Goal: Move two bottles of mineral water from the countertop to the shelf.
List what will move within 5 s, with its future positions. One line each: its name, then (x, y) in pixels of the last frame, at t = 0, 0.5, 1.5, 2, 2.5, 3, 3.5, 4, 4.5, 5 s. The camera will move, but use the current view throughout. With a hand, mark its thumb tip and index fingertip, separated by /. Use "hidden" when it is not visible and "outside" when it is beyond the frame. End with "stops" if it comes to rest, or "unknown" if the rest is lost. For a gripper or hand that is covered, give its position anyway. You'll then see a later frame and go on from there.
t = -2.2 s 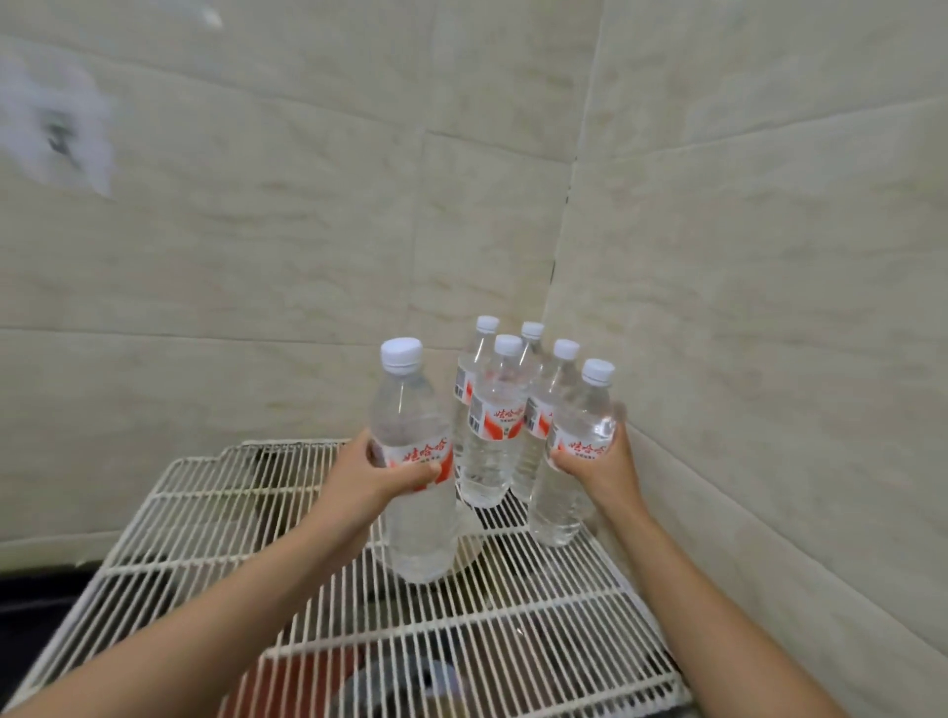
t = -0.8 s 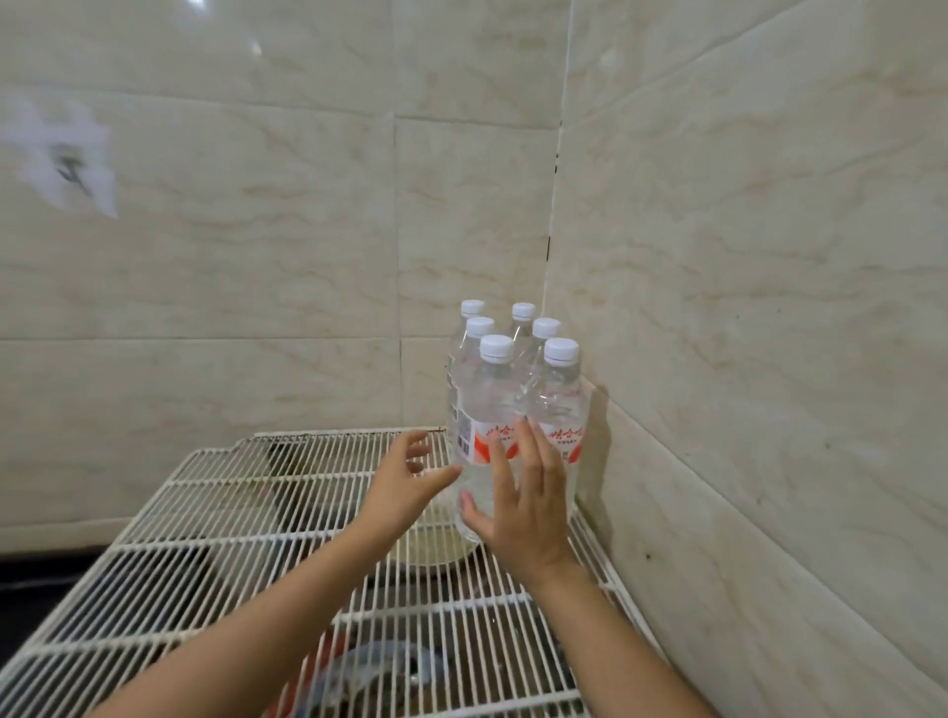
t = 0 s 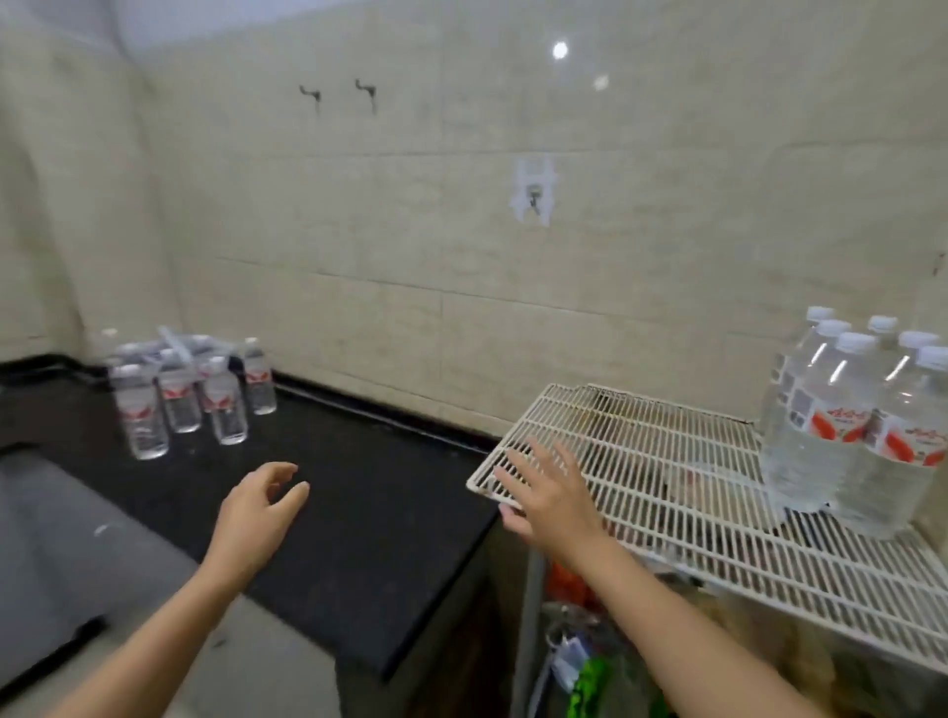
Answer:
clear water bottle with red label: hidden (115, 370) (115, 370) (115, 370) (115, 370) (115, 370) (115, 370) (117, 370) (107, 376) (36, 400)
clear water bottle with red label: hidden hidden (130, 387) (130, 387) (130, 387) (130, 387) (136, 384) (134, 384) (116, 386) (12, 428)
left hand: (302, 487)/(297, 473) outside outside outside outside (27, 411)/(32, 411) (88, 383)/(91, 371) (106, 379)/(130, 358) (102, 380)/(114, 368) (26, 414)/(41, 386)
right hand: (505, 515)/(502, 484) outside/(6, 702) outside outside (5, 441)/(35, 421) (99, 404)/(136, 390) (117, 395)/(147, 383) (119, 394)/(143, 385) (107, 392)/(123, 388) (7, 437)/(12, 431)

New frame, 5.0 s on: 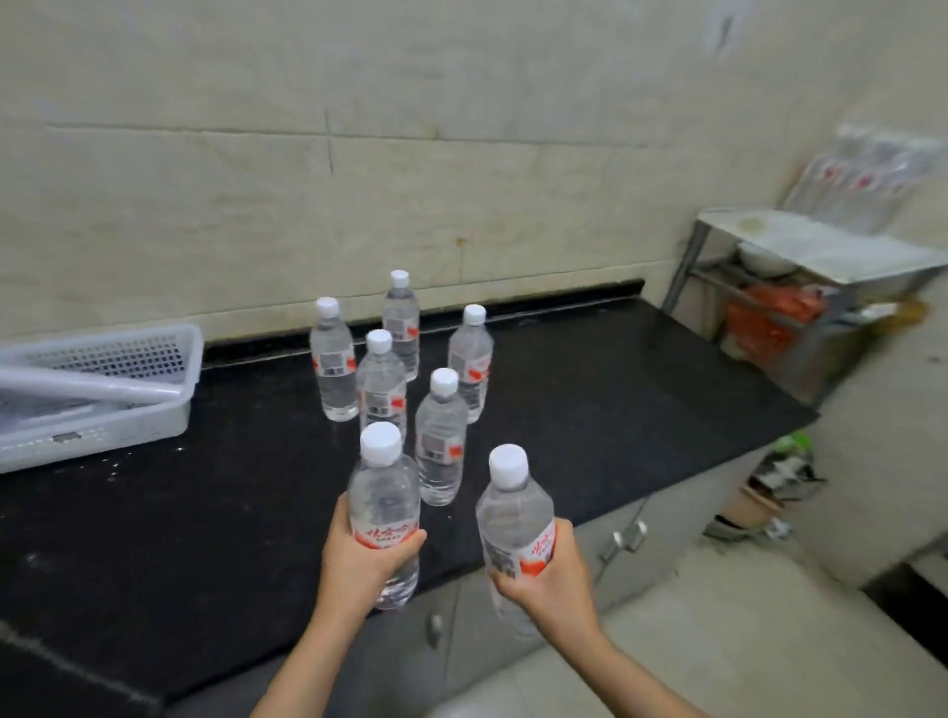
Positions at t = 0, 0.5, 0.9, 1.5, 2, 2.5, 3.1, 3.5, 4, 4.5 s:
clear water bottle with red label: (385, 517) (731, 503) (836, 402) (901, 368) outside outside (837, 164) (798, 170) stops
clear water bottle with red label: (517, 540) outside outside outside outside outside (866, 185) (807, 175) (798, 173) (798, 175)
left hand: (423, 539)/(387, 488) (780, 548)/(746, 488) (879, 436)/(844, 380) (934, 390)/(914, 354) outside outside (879, 171)/(831, 162) (835, 175)/(789, 167) (831, 169)/(780, 165) (816, 169)/(796, 159)
right hand: (485, 571)/(527, 540) (939, 590)/outside outside outside outside outside (853, 190)/(867, 175) (798, 178)/(809, 174) (790, 174)/(804, 176) (798, 195)/(802, 191)

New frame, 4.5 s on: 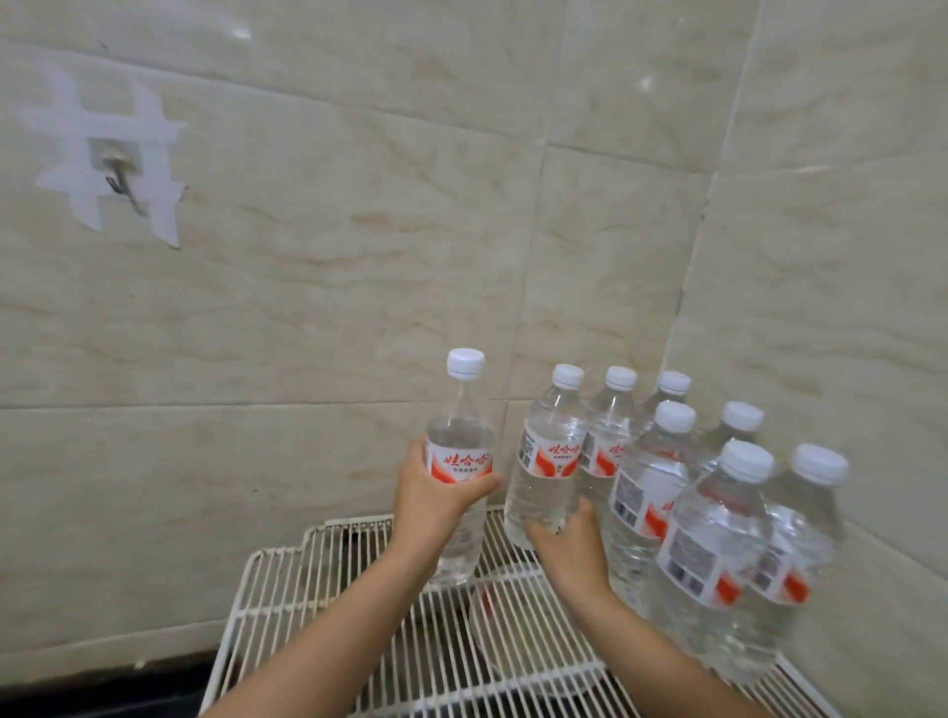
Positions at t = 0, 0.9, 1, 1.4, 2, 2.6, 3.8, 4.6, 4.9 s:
clear water bottle with red label: (458, 465) (498, 458) stops
left hand: (501, 480)/(461, 444) (496, 570)/(447, 503) (468, 586)/(418, 522) outside unknown
right hand: (519, 517)/(557, 494) (563, 610)/(567, 540) (542, 620)/(534, 561) outside/(373, 716) unknown

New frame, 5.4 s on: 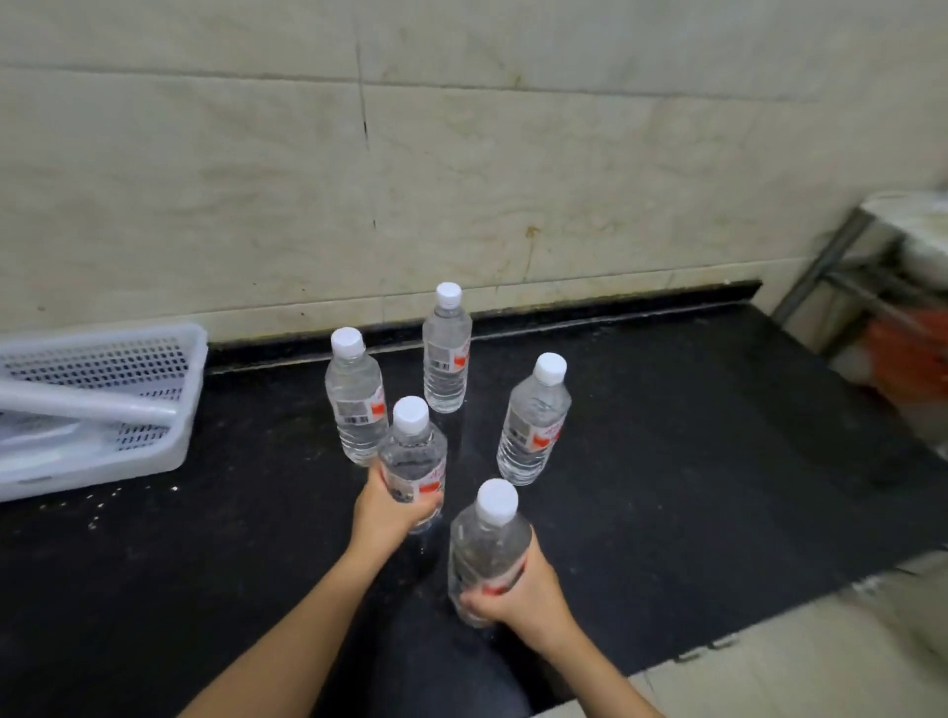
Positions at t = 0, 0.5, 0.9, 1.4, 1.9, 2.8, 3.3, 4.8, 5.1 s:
clear water bottle with red label: (487, 554) (533, 585) (794, 681) outside outside outside outside outside outside
clear water bottle with red label: (412, 465) (434, 503) (567, 557) outside outside outside outside outside outside
left hand: (450, 502)/(407, 459) (448, 563)/(440, 496) (579, 615)/(574, 545) outside outside outside outside outside outside
right hand: (461, 601)/(488, 529) (489, 616)/(543, 554) (731, 679)/(800, 662) outside outside outside outside outside outside

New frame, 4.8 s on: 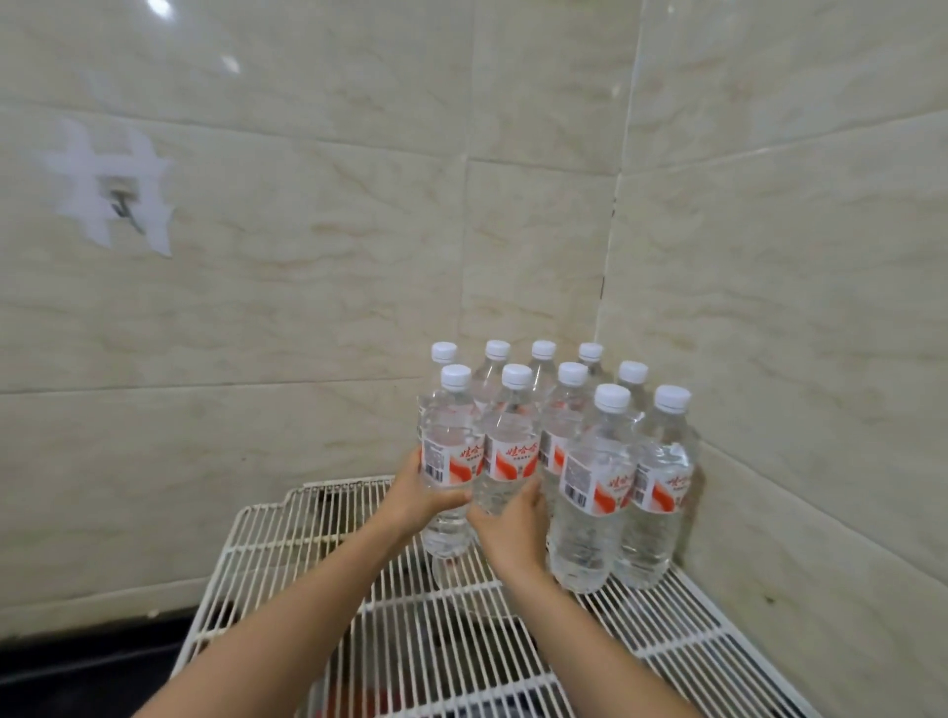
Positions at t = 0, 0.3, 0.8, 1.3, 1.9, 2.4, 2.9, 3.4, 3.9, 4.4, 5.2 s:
left hand: (479, 498)/(458, 449) (408, 526)/(376, 489) outside unknown
right hand: (463, 498)/(538, 471) (451, 565)/(472, 521) (274, 713)/(274, 630) unknown

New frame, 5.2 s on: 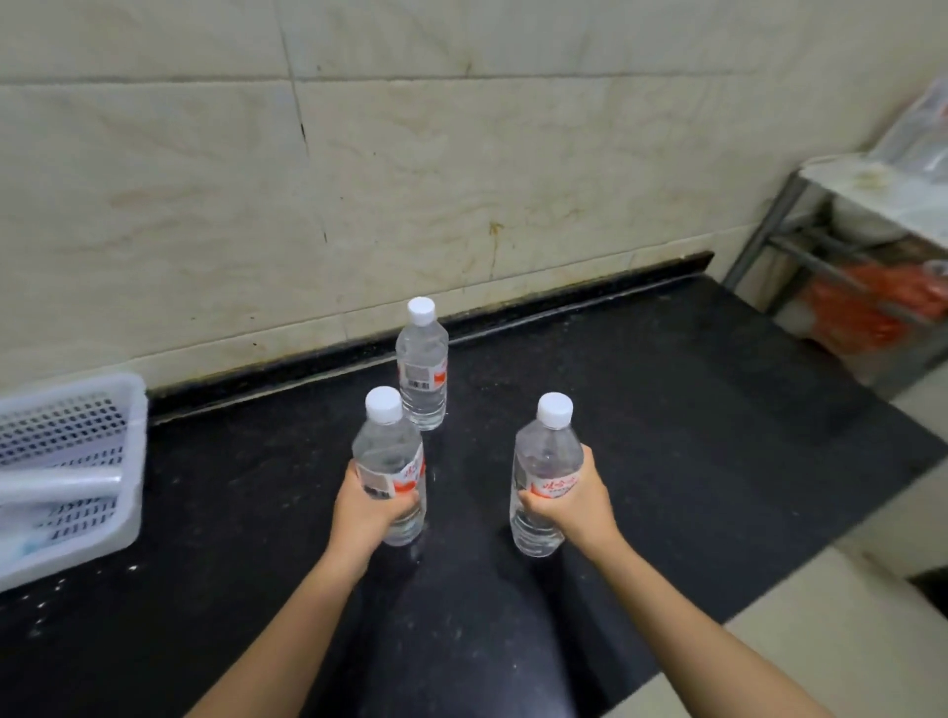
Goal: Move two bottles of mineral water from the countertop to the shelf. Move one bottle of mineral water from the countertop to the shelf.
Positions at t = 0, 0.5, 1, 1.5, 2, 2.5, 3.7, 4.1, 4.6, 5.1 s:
clear water bottle with red label: (545, 475) (907, 547) outside outside outside outside outside outside outside hidden
clear water bottle with red label: (390, 466) (760, 492) outside outside outside outside outside outside outside hidden
left hand: (421, 501)/(394, 459) (779, 541)/(755, 485) outside outside outside outside outside outside outside outside
right hand: (517, 495)/(552, 446) (874, 549)/(923, 513) outside outside outside outside outside outside outside outside

